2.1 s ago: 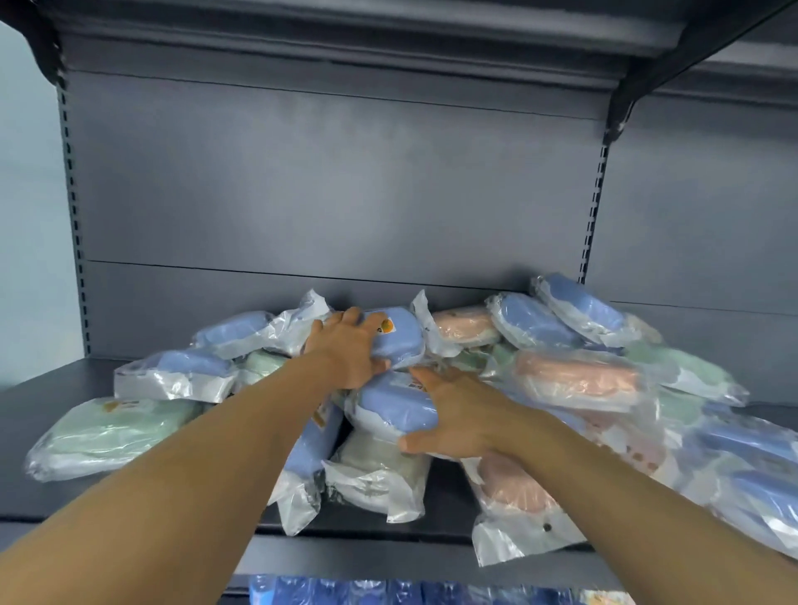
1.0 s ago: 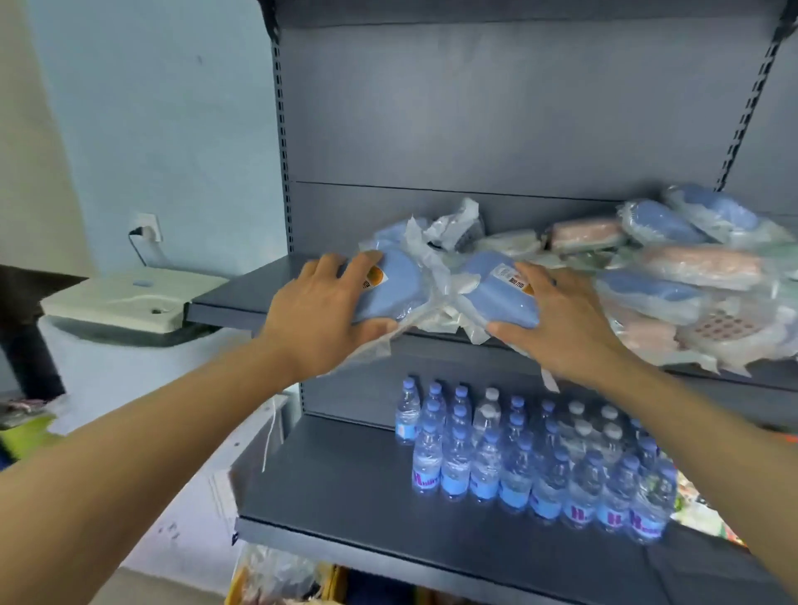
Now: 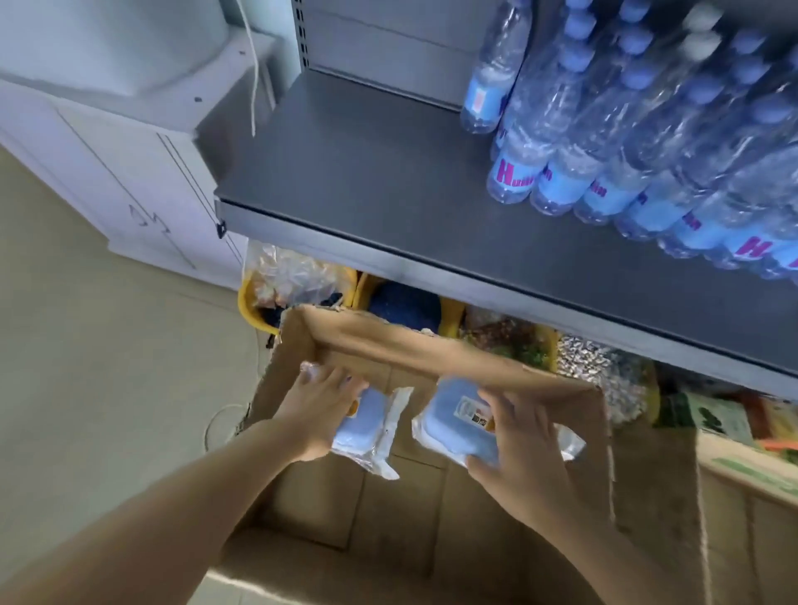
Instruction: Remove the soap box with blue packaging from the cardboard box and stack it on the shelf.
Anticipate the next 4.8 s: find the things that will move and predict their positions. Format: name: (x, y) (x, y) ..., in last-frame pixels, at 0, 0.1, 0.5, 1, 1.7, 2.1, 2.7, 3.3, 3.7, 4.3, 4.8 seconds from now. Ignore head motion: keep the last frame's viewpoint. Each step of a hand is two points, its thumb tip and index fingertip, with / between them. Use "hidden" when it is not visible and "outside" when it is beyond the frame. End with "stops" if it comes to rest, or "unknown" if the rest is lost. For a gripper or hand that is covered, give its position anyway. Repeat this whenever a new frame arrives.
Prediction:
blue soap box in plastic wrap: (353, 419) (352, 404) (353, 381) (342, 380) stops
blue soap box in plastic wrap: (466, 422) (451, 420) (420, 417) (346, 440) (315, 434) (329, 437) stops
left hand: (327, 420)/(365, 374) (331, 408)/(360, 368) (319, 405)/(339, 378) (286, 384)/(294, 333) (258, 401)/(269, 367) (263, 387)/(267, 313) unknown
right hand: (463, 447)/(478, 381) (448, 447)/(461, 388) (418, 444)/(429, 396) (353, 474)/(354, 419) (317, 460)/(325, 406) (357, 365)/(381, 295) unknown

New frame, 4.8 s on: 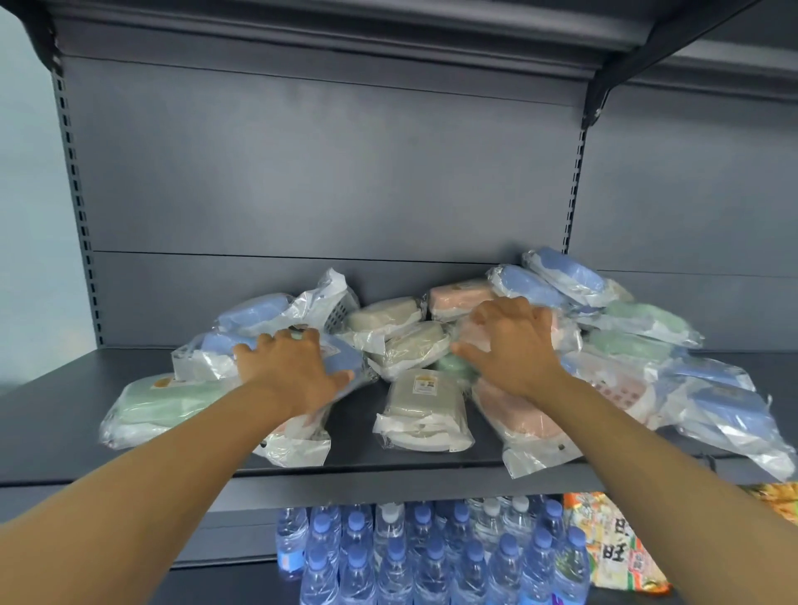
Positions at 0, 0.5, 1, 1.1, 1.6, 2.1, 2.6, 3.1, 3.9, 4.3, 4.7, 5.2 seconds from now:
blue soap box in plastic wrap: (322, 362) (333, 354) (299, 364) (281, 382) outside outside outside outside stops
pink soap box in plastic wrap: (505, 332) (487, 333) (466, 310) (456, 310) outside outside outside outside outside outside stops
left hand: (346, 366)/(312, 333) (345, 366)/(311, 322) (314, 391)/(281, 325) (295, 410)/(259, 336) outside outside outside outside outside outside outside (154, 548)/(171, 470)
right hand: (454, 342)/(474, 318) (480, 347)/(492, 297) (462, 336)/(479, 280) (450, 335)/(471, 273) outside outside outside outside outside outside outside/(413, 600) (377, 507)/(399, 434)

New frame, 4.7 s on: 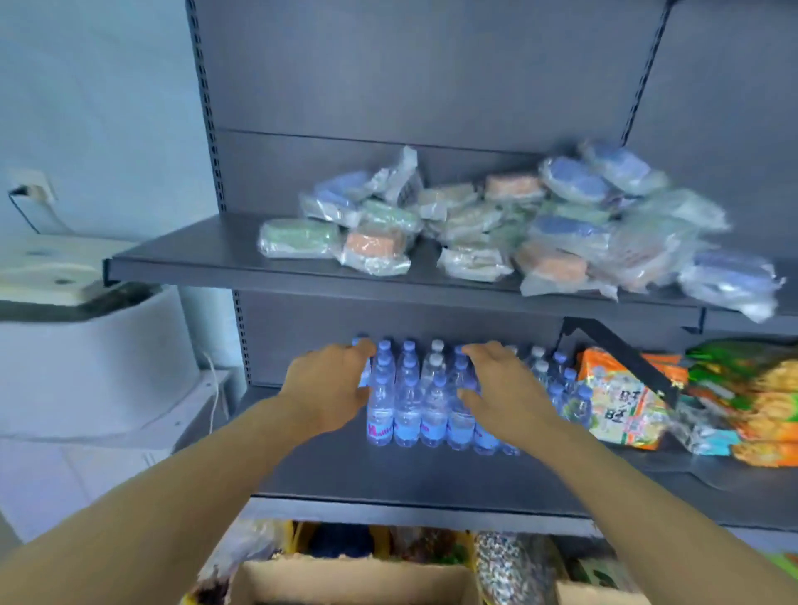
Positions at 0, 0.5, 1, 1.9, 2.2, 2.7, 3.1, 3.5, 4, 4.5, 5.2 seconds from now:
blue soap box in plastic wrap: (329, 203) (329, 203) (329, 203) (333, 197) (313, 205) (327, 213) (339, 208) (310, 184) (292, 469) outside outside
pink soap box in plastic wrap: (373, 244) (373, 244) (373, 244) (396, 231) (394, 234) (390, 233) (395, 227) (391, 201) (395, 458) outside outside
left hand: (365, 378)/(371, 345) (326, 270)/(327, 237) (293, 235)/(287, 204) (298, 189)/(311, 179) (255, 176)/(269, 175) (345, 226)/(319, 187) (354, 222)/(335, 186) (327, 217)/(301, 167) (296, 505)/(284, 437) outside outside
right hand: (460, 386)/(463, 345) (449, 272)/(465, 238) (341, 228)/(376, 204) (385, 232)/(408, 216) (376, 233)/(404, 222) (371, 242)/(405, 221) (388, 229)/(418, 215) (398, 221)/(418, 195) (402, 473)/(403, 431) outside outside

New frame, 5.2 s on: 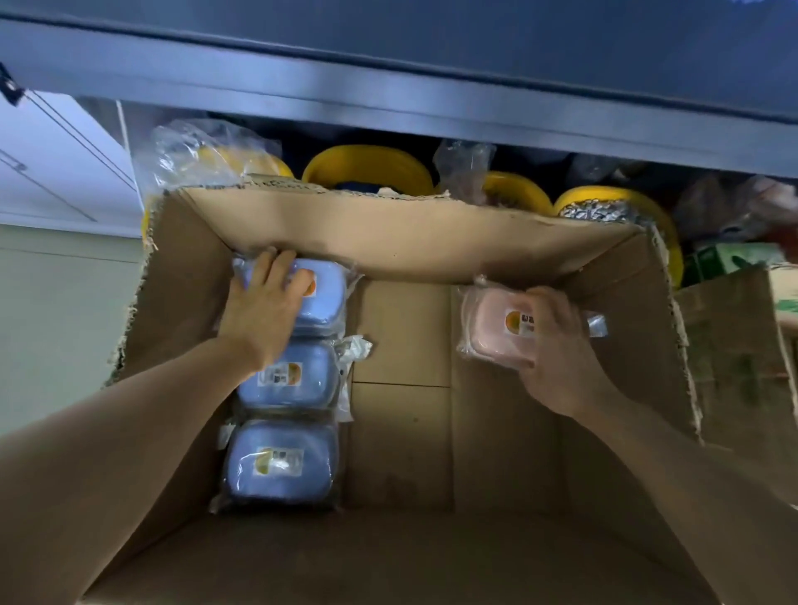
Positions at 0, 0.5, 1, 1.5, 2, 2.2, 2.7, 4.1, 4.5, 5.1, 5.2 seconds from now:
pink soap box in plastic wrap: (511, 326) (507, 388) (503, 390) (508, 396) stops
left hand: (267, 320)/(296, 279) (270, 319)/(294, 281) (290, 322)/(314, 269) outside unknown
right hand: (526, 371)/(520, 305) (536, 423)/(515, 371) (514, 415)/(514, 359) unknown

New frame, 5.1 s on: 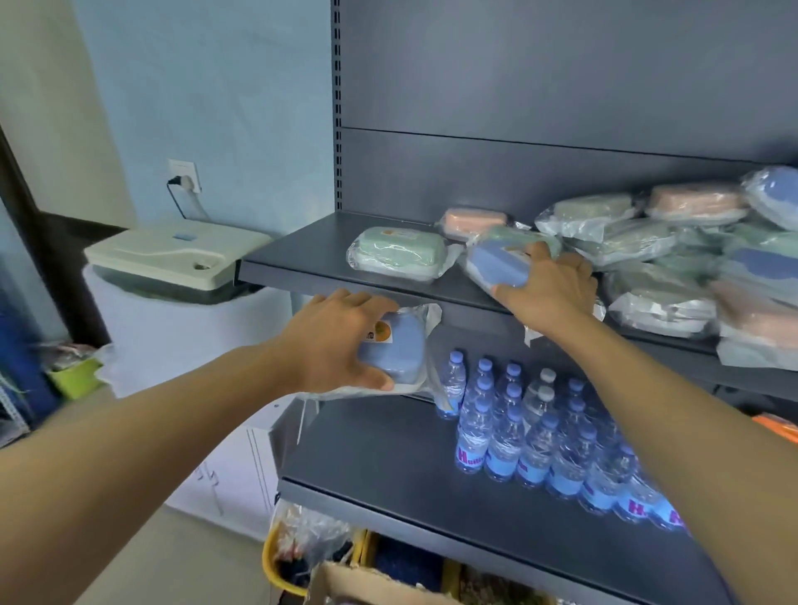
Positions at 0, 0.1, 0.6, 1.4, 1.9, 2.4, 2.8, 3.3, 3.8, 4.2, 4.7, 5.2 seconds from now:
blue soap box in plastic wrap: (389, 347) (381, 362) (338, 551) outside outside outside outside hidden hidden hidden hidden hidden
blue soap box in plastic wrap: (505, 268) (516, 260) (453, 513) outside outside outside outside outside hidden hidden hidden hidden
green soap box in plastic wrap: (517, 240) (517, 240) (517, 240) (517, 240) (517, 240) (517, 240) (517, 240) (517, 240) (517, 240) (517, 240) (508, 249) (499, 255)
left hand: (398, 376)/(404, 300) (389, 393)/(394, 317) (330, 582)/(356, 503) outside outside outside outside (328, 507)/(338, 463) (384, 333)/(395, 291) (423, 273)/(422, 222) (439, 266)/(421, 229) (418, 270)/(412, 228)
right hand: (496, 286)/(533, 253) (504, 284)/(546, 246) (442, 557)/(478, 494) outside outside outside outside (417, 504)/(431, 452) (544, 345)/(572, 283) (544, 272)/(561, 216) (498, 259)/(518, 219) (484, 264)/(506, 228)

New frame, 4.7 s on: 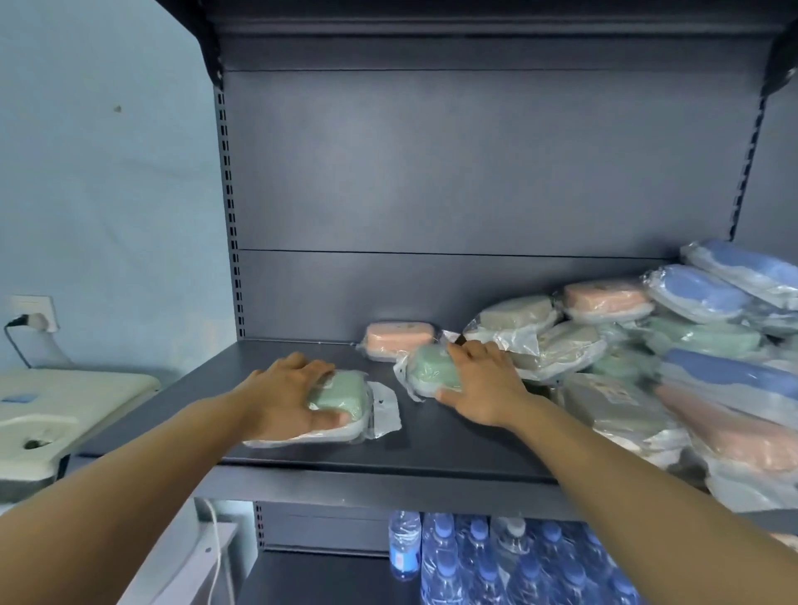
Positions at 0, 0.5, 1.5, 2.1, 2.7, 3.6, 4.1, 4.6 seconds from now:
green soap box in plastic wrap: (324, 400) (317, 407) outside outside outside outside outside outside
green soap box in plastic wrap: (443, 371) (433, 382) outside outside outside outside hidden hidden
left hand: (363, 423)/(338, 365) (339, 428)/(327, 366) outside outside outside outside outside outside
right hand: (434, 388)/(447, 337) (420, 399)/(436, 350) outside outside outside outside outside outside

